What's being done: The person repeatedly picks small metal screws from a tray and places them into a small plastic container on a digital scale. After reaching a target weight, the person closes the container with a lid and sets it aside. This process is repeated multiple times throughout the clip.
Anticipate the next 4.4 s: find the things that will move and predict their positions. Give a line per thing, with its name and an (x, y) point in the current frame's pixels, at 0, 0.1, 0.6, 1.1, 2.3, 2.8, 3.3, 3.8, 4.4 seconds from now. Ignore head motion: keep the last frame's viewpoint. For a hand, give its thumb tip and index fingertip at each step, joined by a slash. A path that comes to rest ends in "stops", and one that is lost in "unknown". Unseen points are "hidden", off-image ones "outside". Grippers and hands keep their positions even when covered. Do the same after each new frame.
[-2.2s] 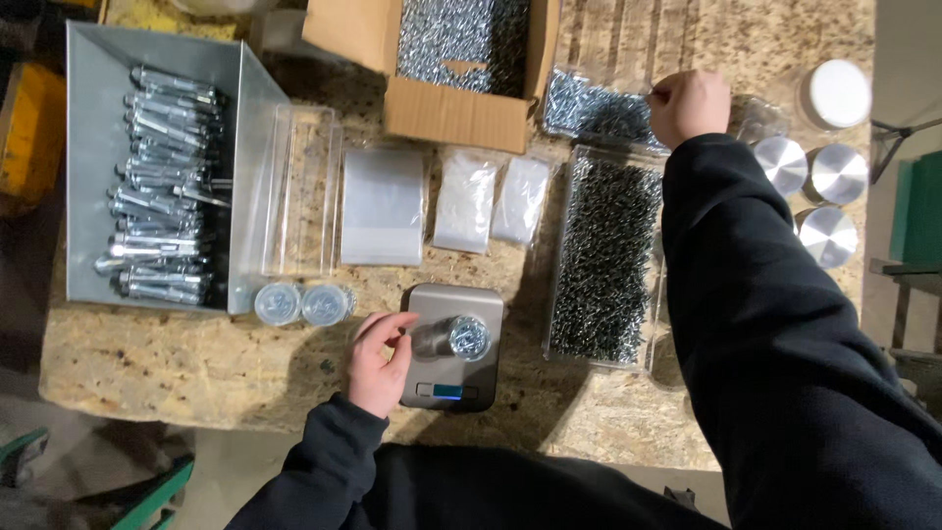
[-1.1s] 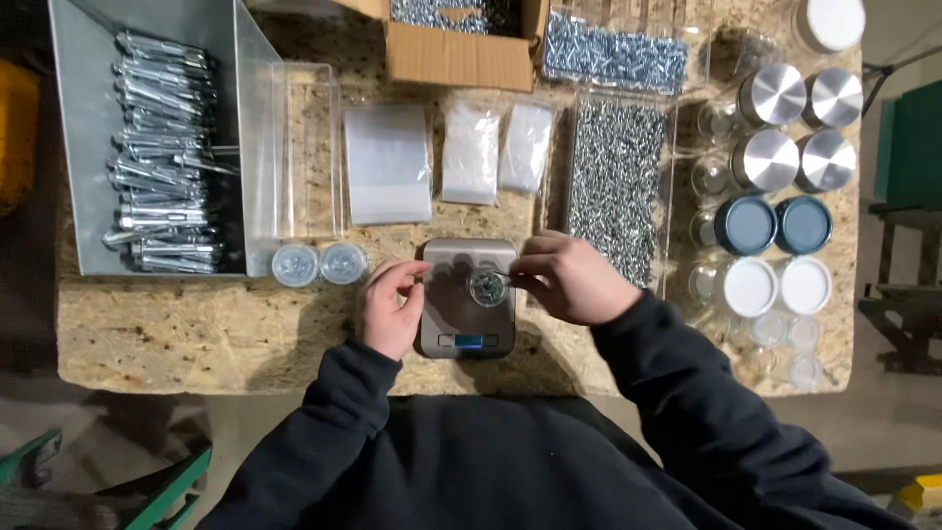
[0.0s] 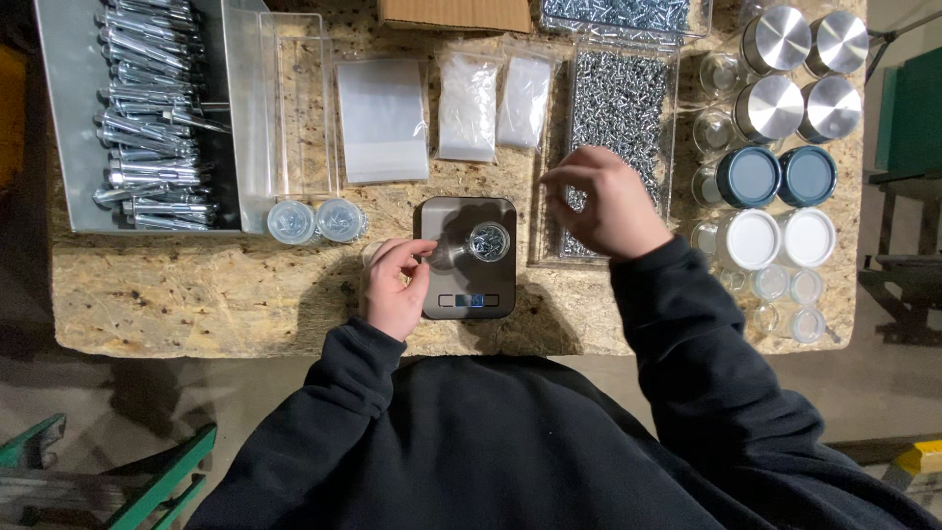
left hand: (422, 265)/(434, 248) (422, 266)/(432, 248) (415, 266)/(431, 249) (407, 263)/(422, 243) (418, 262)/(428, 244) (419, 265)/(430, 247) (421, 261)/(434, 244) (419, 261)/(433, 244) (408, 273)/(406, 244)
right hand: (553, 199)/(549, 190) (564, 190)/(557, 174) outside outside/(641, 5) (490, 237)/(495, 230) (541, 242)/(533, 227) (565, 278)/(558, 261) (560, 279)/(555, 260) (481, 270)/(504, 221)

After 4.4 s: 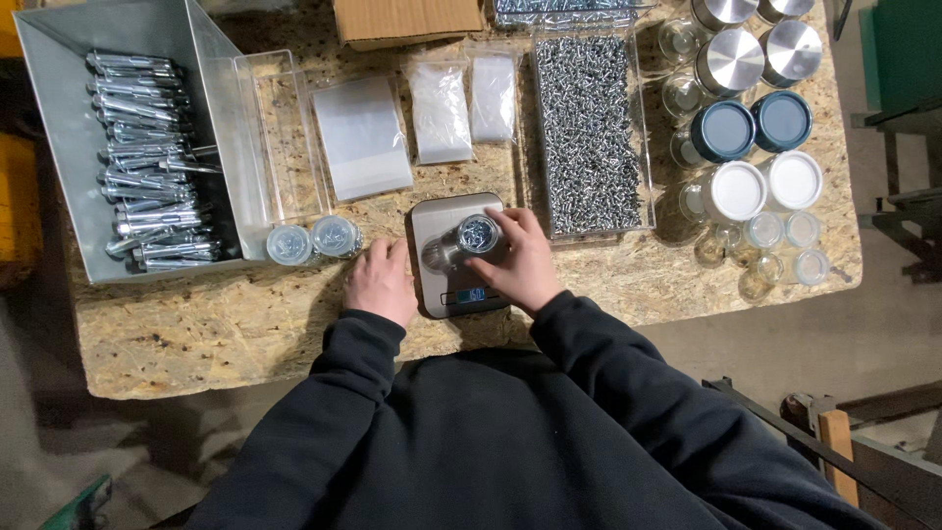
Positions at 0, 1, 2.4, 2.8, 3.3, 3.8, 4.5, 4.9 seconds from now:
small clear jar: (475, 236) (499, 224) (493, 255) (477, 264) (383, 235) (376, 226) stops
small translucent lid: hidden hidden (490, 248) (466, 261) (378, 234) (374, 224) stops
small clear jar: (802, 266) (802, 266) (802, 266) (802, 266) (802, 266) (802, 266) (800, 267) (774, 276)
small translucent lid: (811, 266) (811, 266) (811, 266) (811, 266) (811, 266) (811, 266) (816, 266) (784, 274)
left hand: (407, 278)/(401, 251) (390, 288)/(367, 268) (495, 280)/(510, 228) (471, 312)/(481, 245) (363, 320)/(366, 307) (396, 308)/(403, 295) (501, 262)/(514, 246) (481, 252)/(492, 242)
right hand: (474, 262)/(489, 211) (481, 250)/(505, 203) (486, 266)/(469, 223) (475, 285)/(471, 239) (376, 263)/(379, 213) (415, 256)/(410, 193) (773, 264)/(828, 264) (744, 280)/(782, 271)

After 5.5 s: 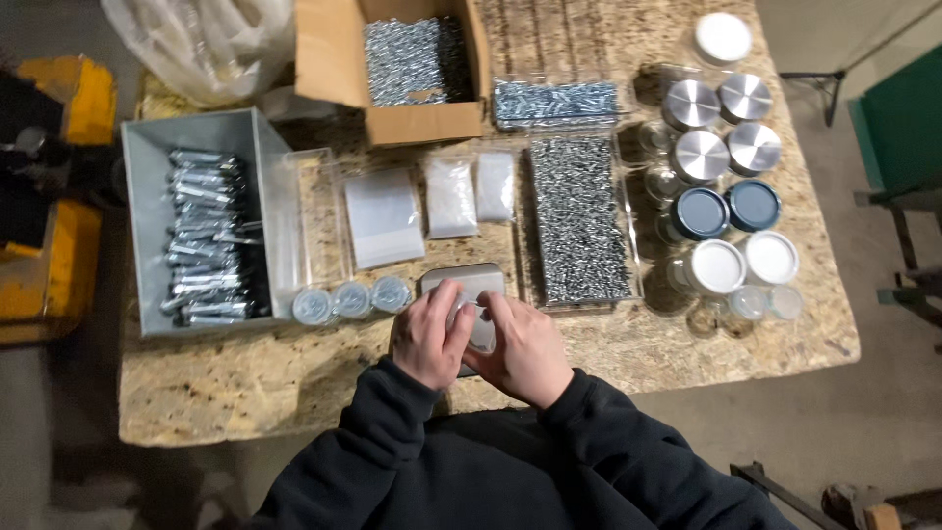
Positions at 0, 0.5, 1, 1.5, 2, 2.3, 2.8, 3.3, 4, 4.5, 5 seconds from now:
small clear jar: (478, 327) (464, 345) (472, 327) (467, 303) stops
small translucent lid: (475, 324) (442, 341) (383, 333) (387, 344) hidden hidden hidden hidden (388, 342) stops
pinch of small screws: hidden hidden hidden hidden hidden hidden hidden hidden (593, 89) (604, 66) (606, 66)
left hand: (473, 306)/(467, 293) (439, 311)/(444, 319) (387, 341)/(393, 322) (403, 357)/(384, 337) (415, 338)/(424, 320) (429, 302)/(438, 297) (418, 316)/(423, 306) (418, 334)/(423, 324) (414, 346)/(420, 334) (416, 344)/(424, 333) (422, 340)/(430, 332)
right hand: (460, 349)/(480, 307) (444, 362)/(460, 325) (462, 351)/(474, 305) (457, 325)/(463, 284) (472, 323)/(474, 262) (570, 160)/(574, 127) (577, 114)/(579, 92) (587, 104)/(587, 106) (594, 82)/(594, 74) (596, 65)/(604, 59) (599, 63)/(610, 60)

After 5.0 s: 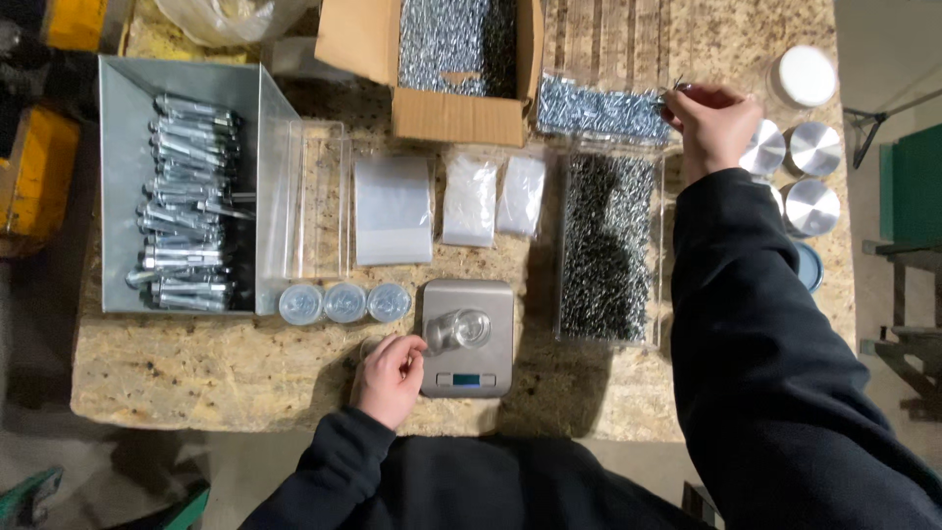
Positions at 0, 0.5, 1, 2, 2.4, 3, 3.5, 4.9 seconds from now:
pinch of small screws: (673, 94) (500, 316) (466, 327) stops
pinch of small screws: hidden hidden hidden hidden hidden hidden (556, 100) (577, 129)
right hand: (667, 90)/(681, 90) (485, 322)/(497, 305) (469, 339)/(463, 332) (478, 344)/(466, 335) (570, 180)/(565, 160) (572, 116)/(558, 88) (563, 107)/(547, 94) (575, 125)/(582, 120)

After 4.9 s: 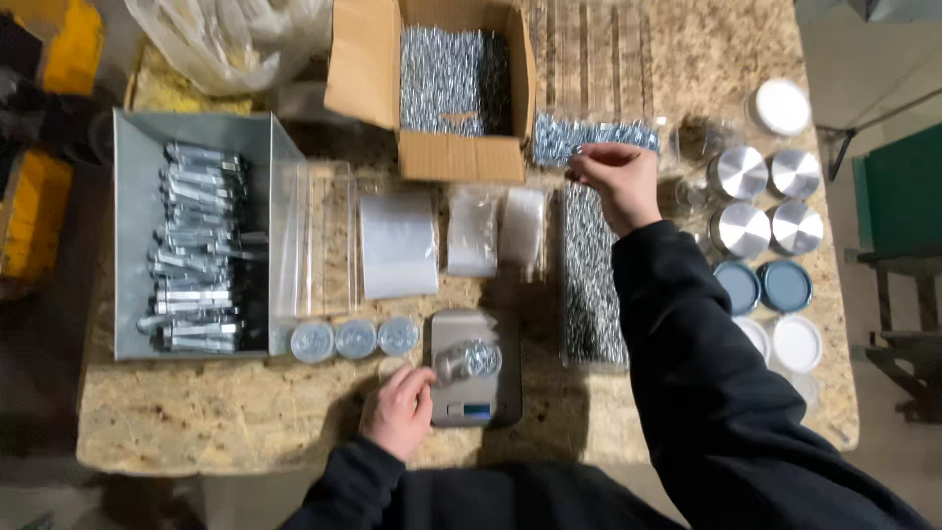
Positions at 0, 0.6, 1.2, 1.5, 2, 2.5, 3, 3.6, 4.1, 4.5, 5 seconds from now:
pinch of small screws: (574, 162) (481, 357) (469, 360) (474, 363) (476, 366) hidden hidden hidden hidden hidden hidden
pinch of small screws: hidden hidden hidden hidden hidden hidden hidden hidden (583, 133) (594, 129) (606, 120)
left hand: (424, 387)/(432, 383) (429, 379)/(438, 368) (459, 369)/(467, 342) (464, 366)/(465, 342) (463, 369)/(461, 349) (434, 397)/(440, 370) (428, 393)/(432, 370) (428, 387)/(438, 371) stops
right hand: (572, 159)/(578, 154) (485, 368)/(484, 355) (477, 371)/(473, 361) (480, 370)/(475, 363) (493, 375)/(481, 365) (596, 226)/(594, 207) (561, 145)/(550, 120) (566, 139)/(558, 141) (578, 128)/(584, 126) (590, 123)/(602, 121) (607, 117)/(622, 118)

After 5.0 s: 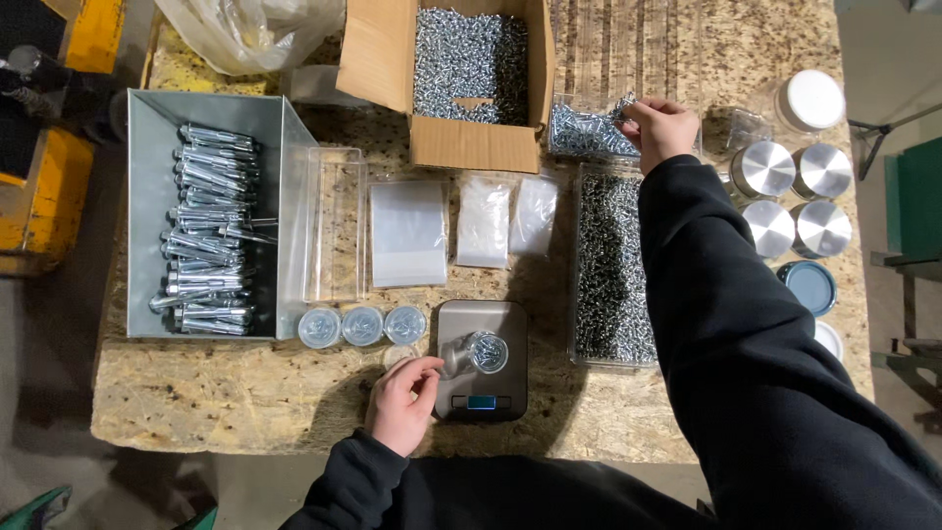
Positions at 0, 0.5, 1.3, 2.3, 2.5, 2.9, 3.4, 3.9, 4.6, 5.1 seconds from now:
pinch of small screws: (623, 110) (588, 183) (488, 352) (478, 355) (480, 356) (480, 357) hidden hidden hidden hidden
left hand: (429, 378)/(442, 367) (433, 370)/(443, 358) (479, 372)/(479, 318) (484, 371)/(483, 324) (483, 368)/(485, 325) (479, 362)/(489, 331) (470, 364)/(475, 331) (423, 396)/(432, 382) (432, 382)/(441, 368) (455, 376)/(462, 356)
right hand: (623, 107)/(639, 108) (592, 182)/(603, 174) (493, 362)/(495, 353) (491, 363)/(483, 367) (489, 361)/(485, 364) (488, 366)/(482, 370) (504, 353)/(499, 353) (430, 301)/(447, 294) (492, 359)/(492, 351) (511, 371)/(494, 357)

